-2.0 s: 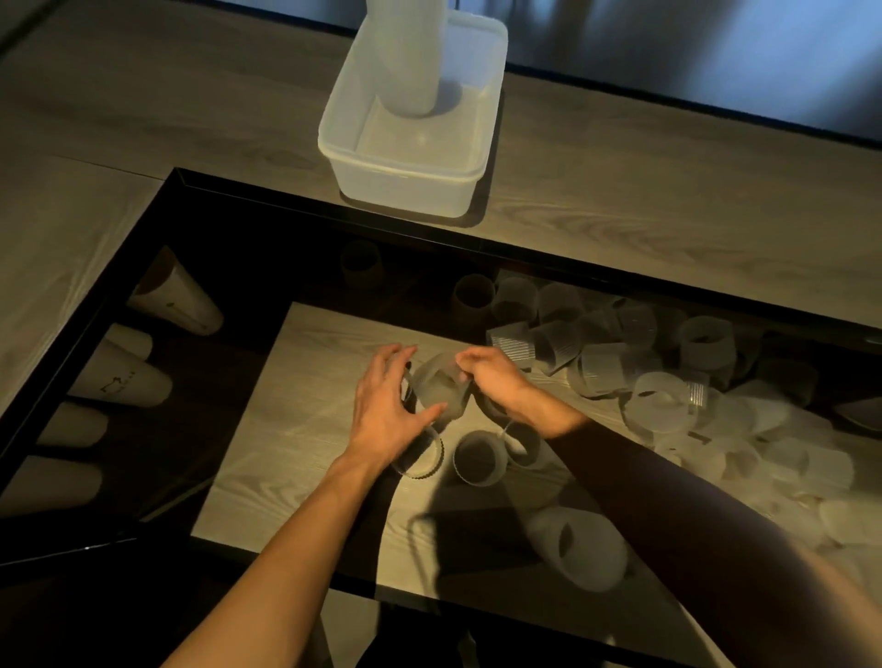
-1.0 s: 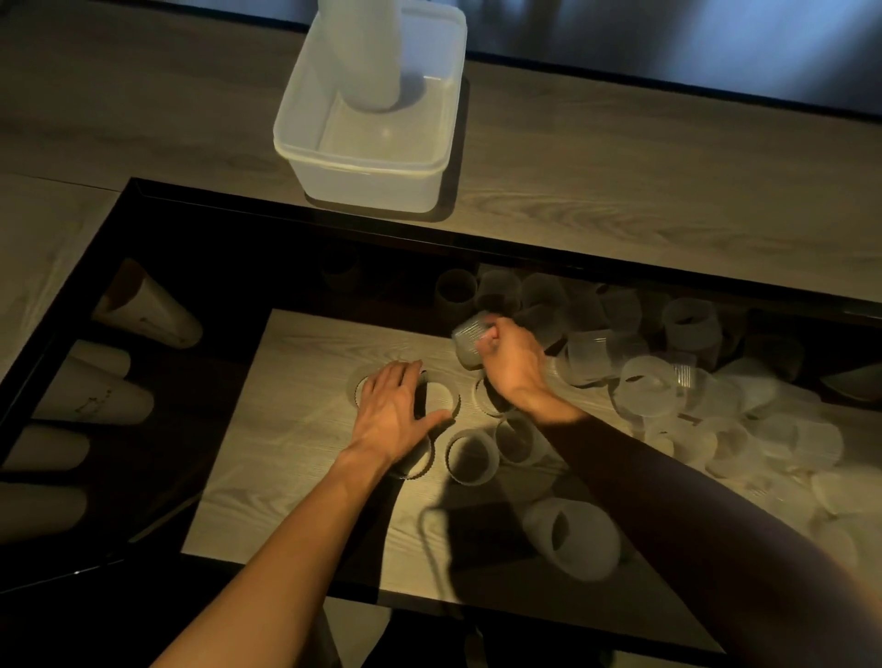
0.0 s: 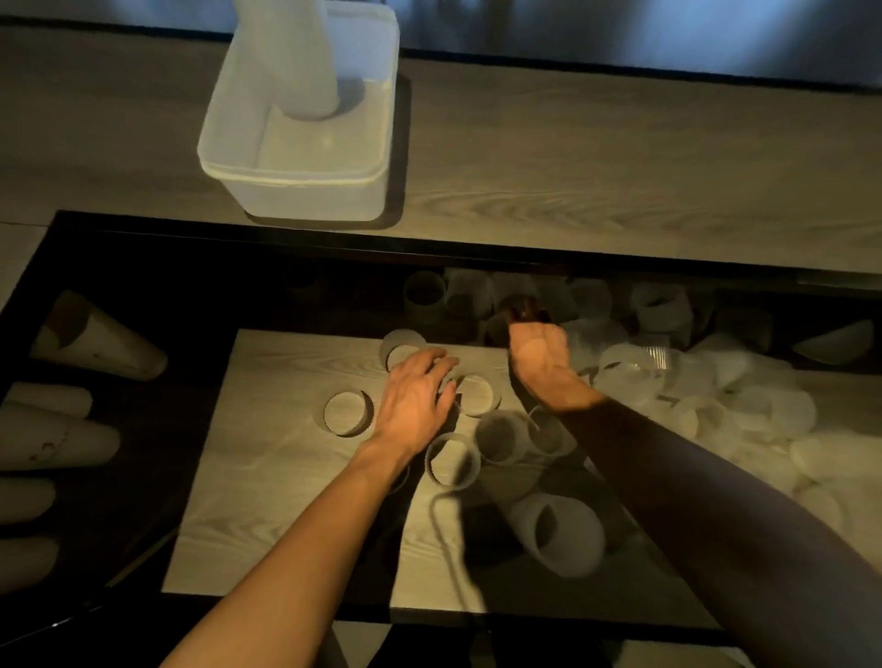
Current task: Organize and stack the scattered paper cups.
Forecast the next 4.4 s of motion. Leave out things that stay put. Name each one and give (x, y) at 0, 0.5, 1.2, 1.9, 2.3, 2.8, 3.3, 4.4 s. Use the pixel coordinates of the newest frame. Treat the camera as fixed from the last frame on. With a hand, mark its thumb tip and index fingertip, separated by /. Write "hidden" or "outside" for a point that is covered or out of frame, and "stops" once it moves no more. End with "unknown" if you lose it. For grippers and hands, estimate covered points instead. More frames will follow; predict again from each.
translucent ribbed cup: (474, 395) (466, 409) (450, 410) stops
translucent ribbed cup: (518, 328) (508, 395) (509, 400) (506, 412) stops
translucent ribbed cup: hidden (574, 347) (568, 351) (522, 346) (511, 350) (510, 358) stops
translucent ribbed cup: hidden hidden hidden hidden (637, 374) (574, 375) (556, 404) (566, 405)
left hand: (453, 379)/(454, 354) (450, 401)/(464, 372) (529, 389)/(523, 354) (530, 371)/(509, 317) (516, 376)/(505, 331) (524, 388)/(521, 367) (517, 404)/(514, 375) (579, 431)/(560, 362)
right hand: (514, 336)/(520, 332) (522, 373)/(514, 362) (569, 342)/(575, 332) (578, 352)/(573, 340) (618, 382)/(633, 361) (569, 392)/(571, 392) (556, 426)/(562, 430) (587, 398)/(588, 391)

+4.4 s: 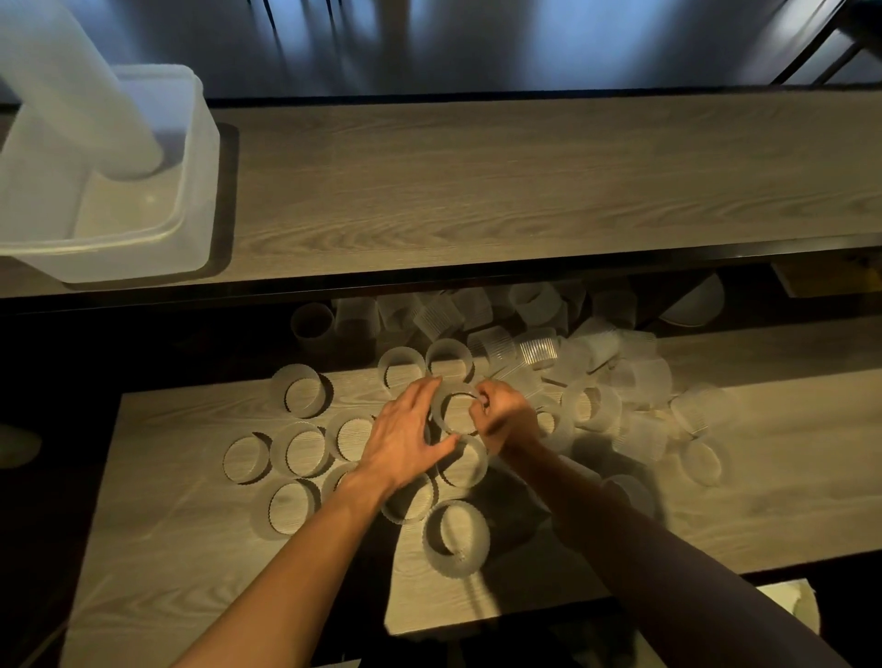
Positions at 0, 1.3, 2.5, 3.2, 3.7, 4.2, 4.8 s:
stack of translucent ribbed cups: (456, 537) (451, 535) (385, 501) (403, 488) (402, 490) (347, 490) (321, 475)
left hand: (461, 432)/(437, 370) (461, 600)/(436, 505) (418, 557)/(357, 471) (419, 531)/(382, 468) (409, 528)/(381, 466) (355, 529)/(316, 467) (330, 522)/(286, 465)
right hand: (472, 399)/(475, 391) (463, 575)/(444, 500) (391, 554)/(374, 463) (402, 536)/(395, 451) (399, 531)/(402, 460) (350, 531)/(331, 450) (316, 527)/(308, 448)

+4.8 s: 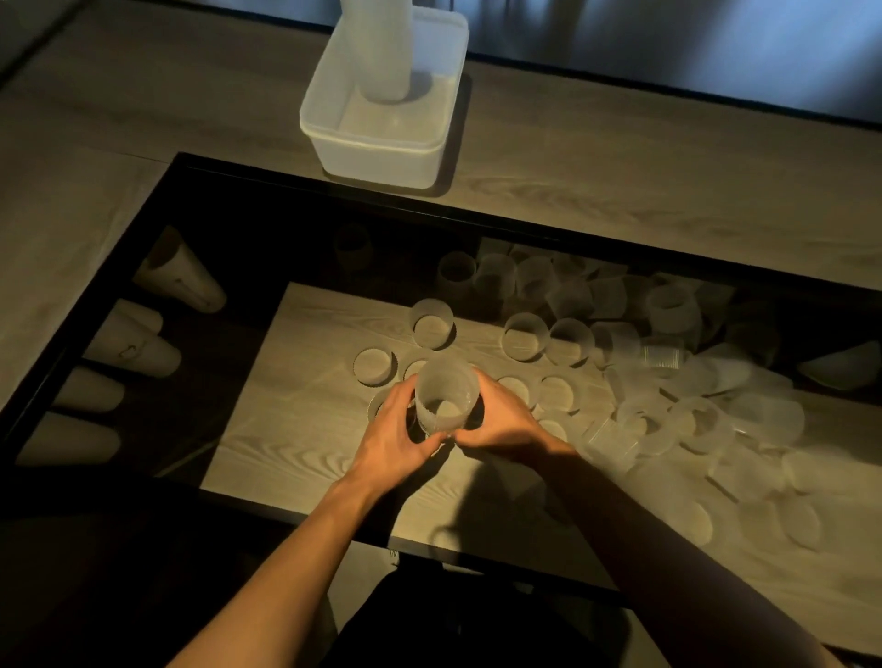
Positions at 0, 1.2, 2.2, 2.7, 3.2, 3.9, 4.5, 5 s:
stack of translucent ribbed cups: (446, 395) (380, 402) (377, 418) (370, 384) (356, 331) (375, 349) (435, 349) (424, 344)
left hand: (452, 433)/(427, 375) (379, 432)/(364, 376) (382, 450)/(361, 393) (367, 417)/(347, 363) (365, 370)/(335, 318) (381, 377)/(357, 330) (425, 383)/(408, 320) (430, 388)/(405, 336)
right hand: (441, 432)/(447, 368) (383, 431)/(391, 372) (362, 438)/(384, 390) (365, 418)/(376, 360) (347, 368)/(359, 302) (367, 378)/(389, 327) (411, 379)/(429, 330) (414, 385)/(440, 326)

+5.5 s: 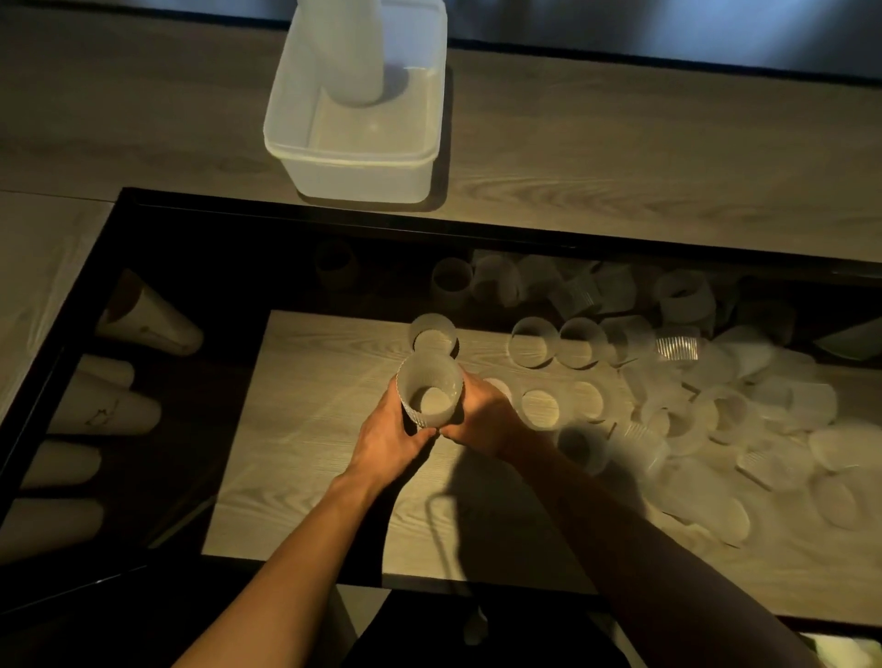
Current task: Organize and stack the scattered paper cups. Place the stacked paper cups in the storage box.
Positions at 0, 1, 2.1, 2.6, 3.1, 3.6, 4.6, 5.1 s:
stack of translucent ribbed cups: (430, 390) (500, 367) (583, 377) (565, 397) (578, 396) (632, 440) (606, 478) (590, 460)
left hand: (442, 429)/(412, 373) (518, 416)/(482, 357) (588, 426)/(558, 351) (574, 440)/(549, 376) (576, 444)/(554, 372) (632, 490)/(605, 411) (623, 526)/(587, 458) (622, 514)/(568, 444)
right hand: (431, 427)/(450, 370) (500, 411)/(522, 350) (570, 417)/(589, 370) (566, 430)/(576, 382) (573, 452)/(590, 390) (626, 491)/(632, 425) (613, 517)/(614, 456) (585, 512)/(584, 444)

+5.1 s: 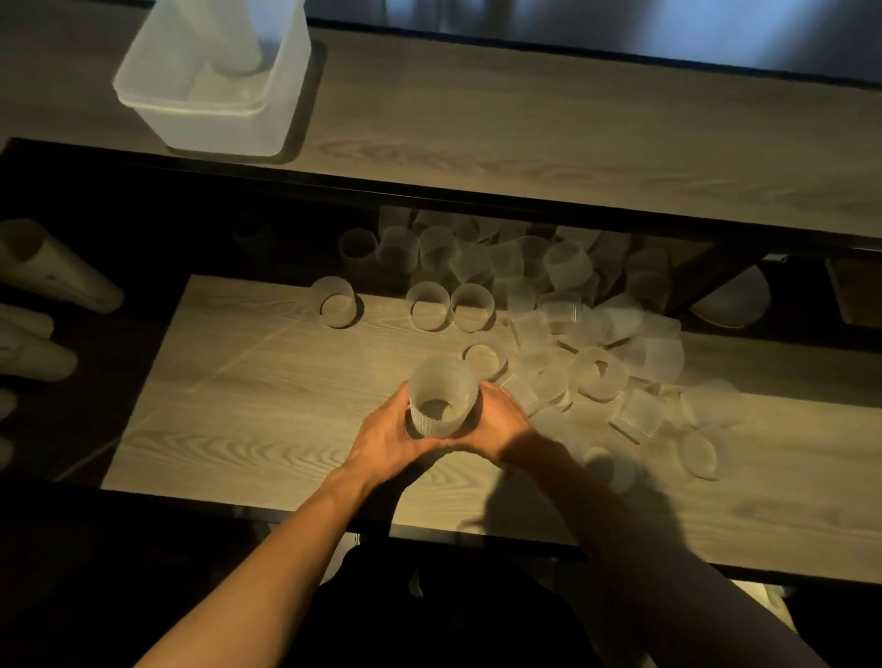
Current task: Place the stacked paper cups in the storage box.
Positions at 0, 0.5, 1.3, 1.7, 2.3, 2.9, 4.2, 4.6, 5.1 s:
stack of translucent ribbed cups: (442, 397) (381, 297) outside outside outside outside outside (238, 12) (201, 10)
left hand: (461, 441)/(429, 386) (403, 366)/(368, 297) (173, 65)/outside outside (225, 33)/outside (238, 45)/(203, 5) (241, 43)/outside (220, 50)/outside (200, 50)/outside
right hand: (430, 440)/(443, 385) (378, 365)/(384, 287) (171, 63)/outside outside (209, 24)/outside (224, 35)/outside (223, 37)/outside (198, 43)/outside (178, 43)/outside

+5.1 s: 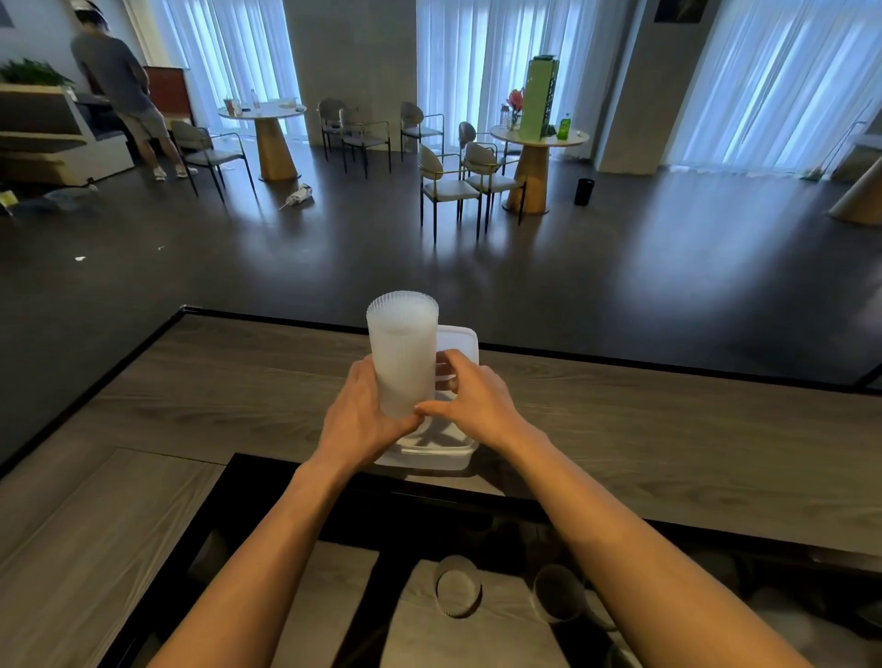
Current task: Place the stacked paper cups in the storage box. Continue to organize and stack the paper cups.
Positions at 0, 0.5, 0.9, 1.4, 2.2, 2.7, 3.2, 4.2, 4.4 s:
translucent ribbed cup: (558, 592) (558, 592) (558, 592) (558, 592) (558, 592) (558, 592) (558, 592) (559, 597) (570, 632)
left hand: (427, 410)/(385, 352) (425, 408)/(377, 353) (402, 427)/(364, 399) (484, 527)/(465, 493) outside/(610, 655) outside/(636, 633) outside/(578, 652) (568, 626)/(539, 561) (583, 662)/(554, 591)
right hand: (410, 404)/(430, 357) (413, 404)/(427, 359) (449, 417)/(453, 399) (514, 516)/(514, 492) outside/(632, 642) outside outside (565, 627)/(582, 563) (574, 667)/(580, 598)

